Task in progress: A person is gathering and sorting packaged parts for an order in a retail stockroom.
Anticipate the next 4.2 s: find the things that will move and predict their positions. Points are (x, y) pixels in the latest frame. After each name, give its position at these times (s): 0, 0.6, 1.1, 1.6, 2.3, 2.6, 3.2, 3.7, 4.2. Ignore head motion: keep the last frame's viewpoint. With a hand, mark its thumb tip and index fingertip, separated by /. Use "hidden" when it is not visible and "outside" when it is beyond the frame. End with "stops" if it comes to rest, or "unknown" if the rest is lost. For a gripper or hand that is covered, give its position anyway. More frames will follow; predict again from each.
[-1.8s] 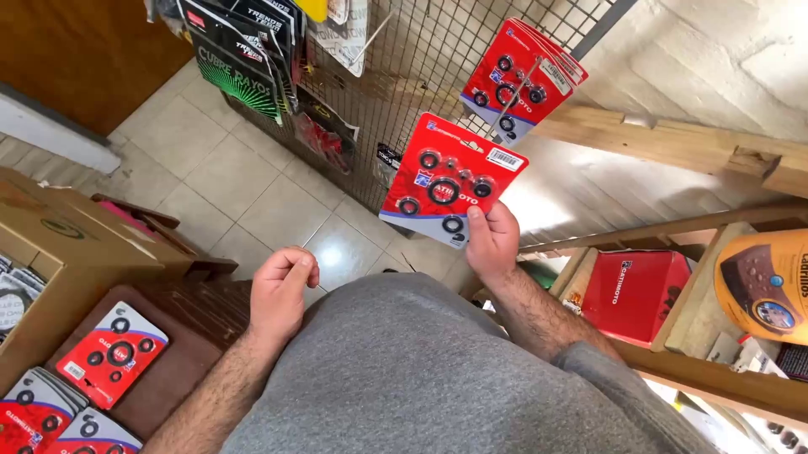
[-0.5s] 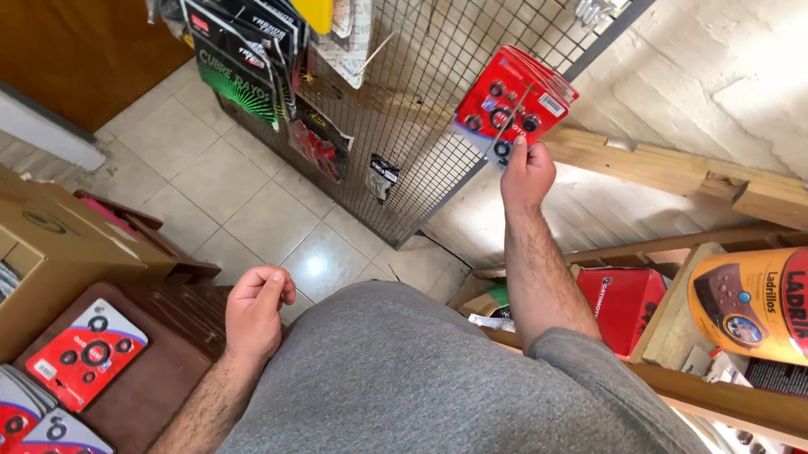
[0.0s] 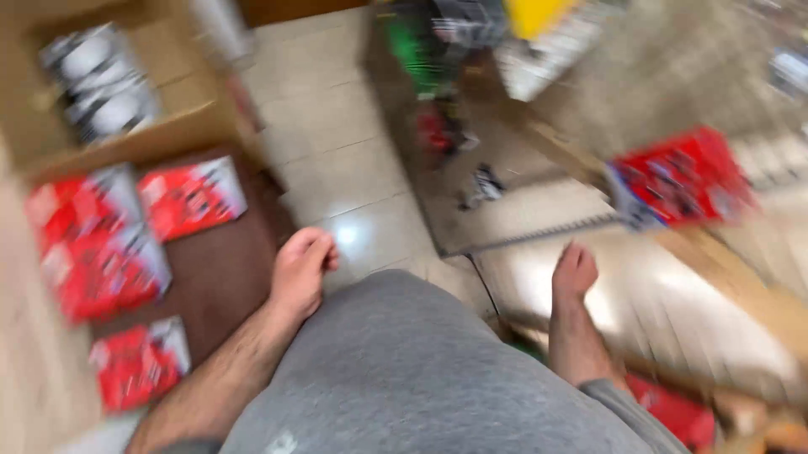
red oil seal blister pack: (107, 271) (107, 271) (114, 266) (124, 276) (115, 279) (175, 303) (212, 272) (244, 263) (422, 239)
left hand: (330, 237)/(333, 242) (219, 326)/(224, 328) (189, 351)/(187, 351) (82, 311)/(75, 316) (72, 305)/(70, 310) (138, 330)/(123, 329) (198, 297)/(148, 293) (218, 288)/(189, 270) (387, 230)/(397, 230)
right hand: (577, 243)/(566, 256) (299, 246)/(305, 241) (133, 297)/(94, 264) (107, 292)/(87, 258) (104, 297)/(90, 260) (159, 322)/(135, 261) (220, 300)/(210, 254) (263, 271)/(259, 260) (459, 244)/(456, 251)

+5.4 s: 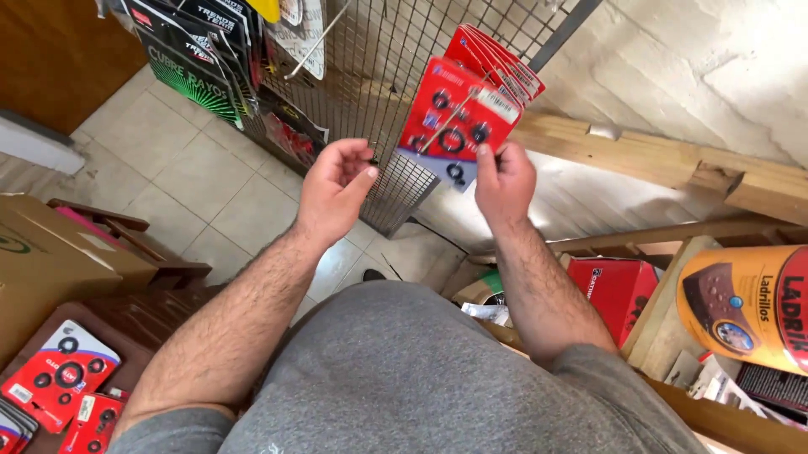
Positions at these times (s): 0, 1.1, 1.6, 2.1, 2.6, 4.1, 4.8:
red oil seal blister pack: (457, 125) (491, 89) (491, 89) (491, 89) (491, 89) hidden hidden
red oil seal blister pack: (96, 425) (115, 433) (120, 425) (108, 401) (295, 261) (462, 99) (468, 102)
red oil seal blister pack: hidden hidden hidden (115, 435) (115, 435) (115, 435) (129, 422)
left hand: (372, 172)/(366, 144) (149, 450)/outside (141, 451)/outside outside (213, 338)/(203, 328) (240, 319)/(233, 310) (153, 443)/(128, 447)
right hand: (485, 148)/(486, 160) (218, 367)/(214, 355) (157, 428)/(143, 411) (164, 401)/(153, 390) (316, 262)/(307, 266) (473, 125)/(474, 146) (243, 340)/(242, 332)

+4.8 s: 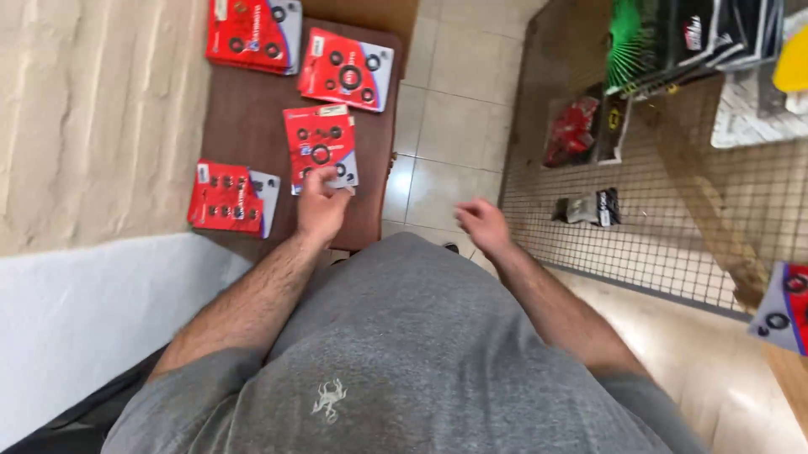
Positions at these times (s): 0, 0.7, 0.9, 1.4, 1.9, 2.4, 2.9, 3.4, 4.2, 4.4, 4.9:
red oil seal blister pack: (321, 149) (322, 152) (324, 150) (501, 210) (696, 291) (735, 304) (802, 312) outside stops
red oil seal blister pack: hidden hidden hidden (322, 152) (322, 152) (322, 152) (322, 152) (322, 152) (320, 145) (316, 146) (411, 160)
left hand: (349, 189)/(334, 170) (322, 182)/(296, 160) (319, 180)/(290, 159) (479, 211)/(478, 198) (566, 232)/(570, 225) (569, 236)/(572, 229) (560, 235)/(562, 229) (484, 201)/(487, 193) (327, 180)/(296, 154) (310, 170)/(281, 149) (375, 173)/(378, 173)
right hand: (455, 213)/(456, 206) (355, 176)/(356, 165) (365, 176)/(364, 166) (550, 224)/(544, 230) (731, 320)/(714, 312) (760, 338)/(741, 336) (801, 347)/(782, 346) (771, 337)/(760, 341) (349, 184)/(357, 161) (352, 180)/(355, 167) (432, 203)/(434, 199)

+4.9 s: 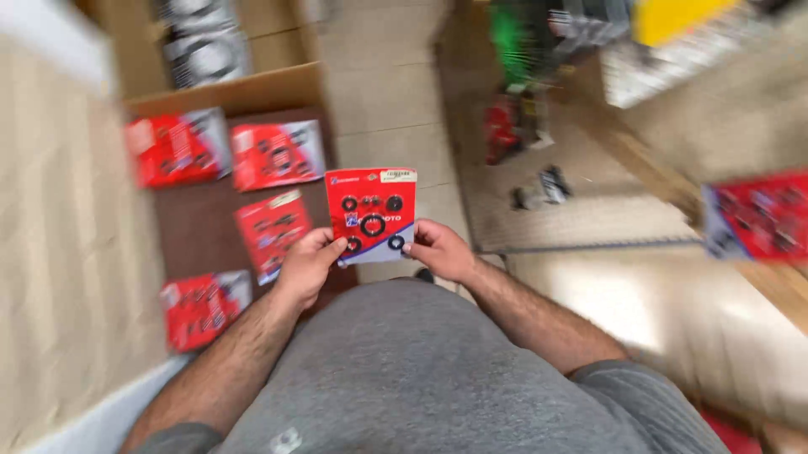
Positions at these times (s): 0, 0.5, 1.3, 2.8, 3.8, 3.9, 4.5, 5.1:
red oil seal blister pack: (371, 217) (612, 250) (716, 246) hidden (757, 211) (757, 211) (757, 211) hidden
red oil seal blister pack: (274, 235) (274, 235) hidden (274, 231) (434, 220) (483, 225) (702, 240) (736, 219)
left hand: (343, 240)/(345, 239) (560, 240)/(566, 238) (671, 224)/(674, 228) (287, 257)/(257, 242) (399, 238)/(399, 232) (425, 239)/(425, 230) (480, 229)/(481, 225) (468, 223)/(470, 218)
right hand: (404, 248)/(404, 243) (614, 293)/(603, 297) (704, 284)/(688, 292) (348, 234)/(343, 221) (460, 234)/(454, 240) (508, 243)/(500, 245) (707, 277)/(695, 278) (734, 252)/(715, 265)

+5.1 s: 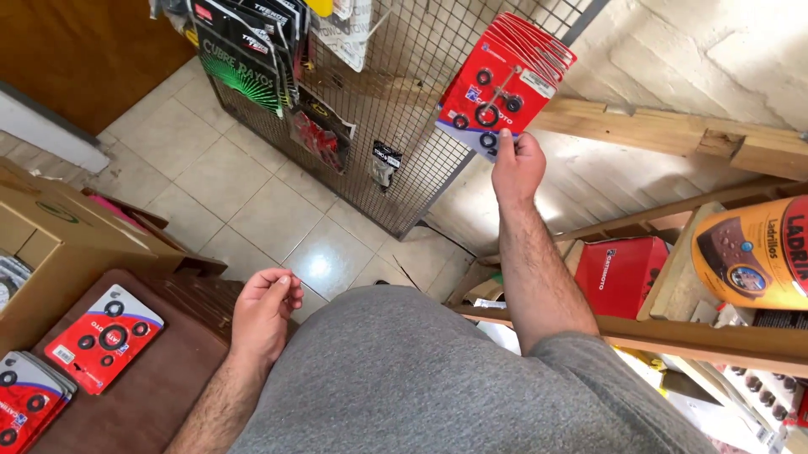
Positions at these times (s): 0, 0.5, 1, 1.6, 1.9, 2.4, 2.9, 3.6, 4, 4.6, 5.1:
red oil seal blister pack: (105, 337) (105, 337) (105, 337) (109, 352) (124, 363) (158, 376) (301, 295) (452, 160) (458, 146) (487, 110) (494, 102)
left hand: (288, 278)/(289, 272) (235, 331)/(234, 325) (199, 427)/(202, 419) (154, 399)/(130, 410) (150, 377)/(118, 387) (166, 414)/(133, 409) (267, 329)/(252, 320) (413, 167)/(410, 148) (423, 148)/(418, 131) (465, 102)/(460, 94) (426, 146)/(416, 120)
right hand: (505, 131)/(504, 150) (376, 253)/(380, 250) (137, 316)/(112, 300) (143, 337)/(99, 319) (173, 358)/(142, 329) (208, 375)/(196, 344) (321, 299)/(315, 298) (487, 189)/(489, 206) (490, 164)/(492, 181) (516, 132)/(519, 144) (496, 158)/(500, 163)

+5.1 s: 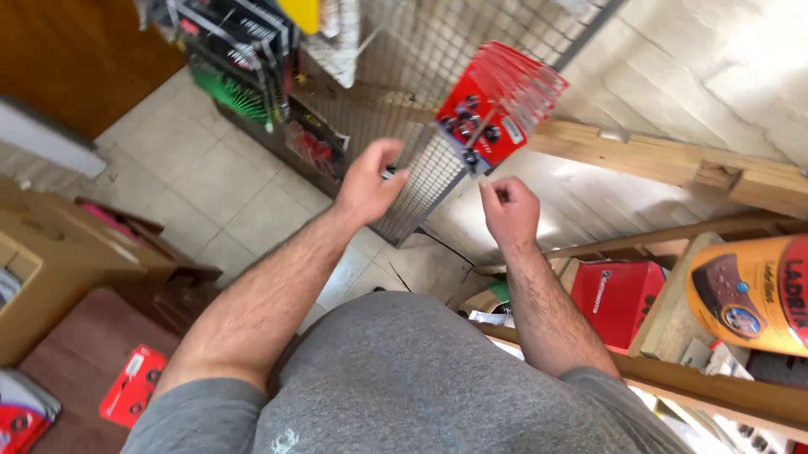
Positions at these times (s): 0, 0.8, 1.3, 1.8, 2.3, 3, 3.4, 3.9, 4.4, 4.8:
red oil seal blister pack: (135, 386) (134, 413) (139, 418) (221, 339) (364, 264) (449, 186) (469, 145) (488, 128) stops
left hand: (409, 173)/(400, 145) (174, 428)/(139, 439) (148, 450)/(120, 453) (206, 385)/(203, 376) (315, 288)/(321, 277) (397, 192)/(404, 188) (423, 152)/(429, 149) (464, 77)/(467, 43) (495, 111)/(483, 53) (492, 127)/(479, 50)
right hand: (483, 184)/(488, 189) (225, 370)/(212, 352) (193, 390)/(194, 386) (256, 337)/(257, 341) (390, 287)/(389, 294) (467, 214)/(465, 230) (483, 179)/(484, 194) (500, 160)/(576, 120) (521, 132)/(557, 89) (515, 138)/(558, 99)

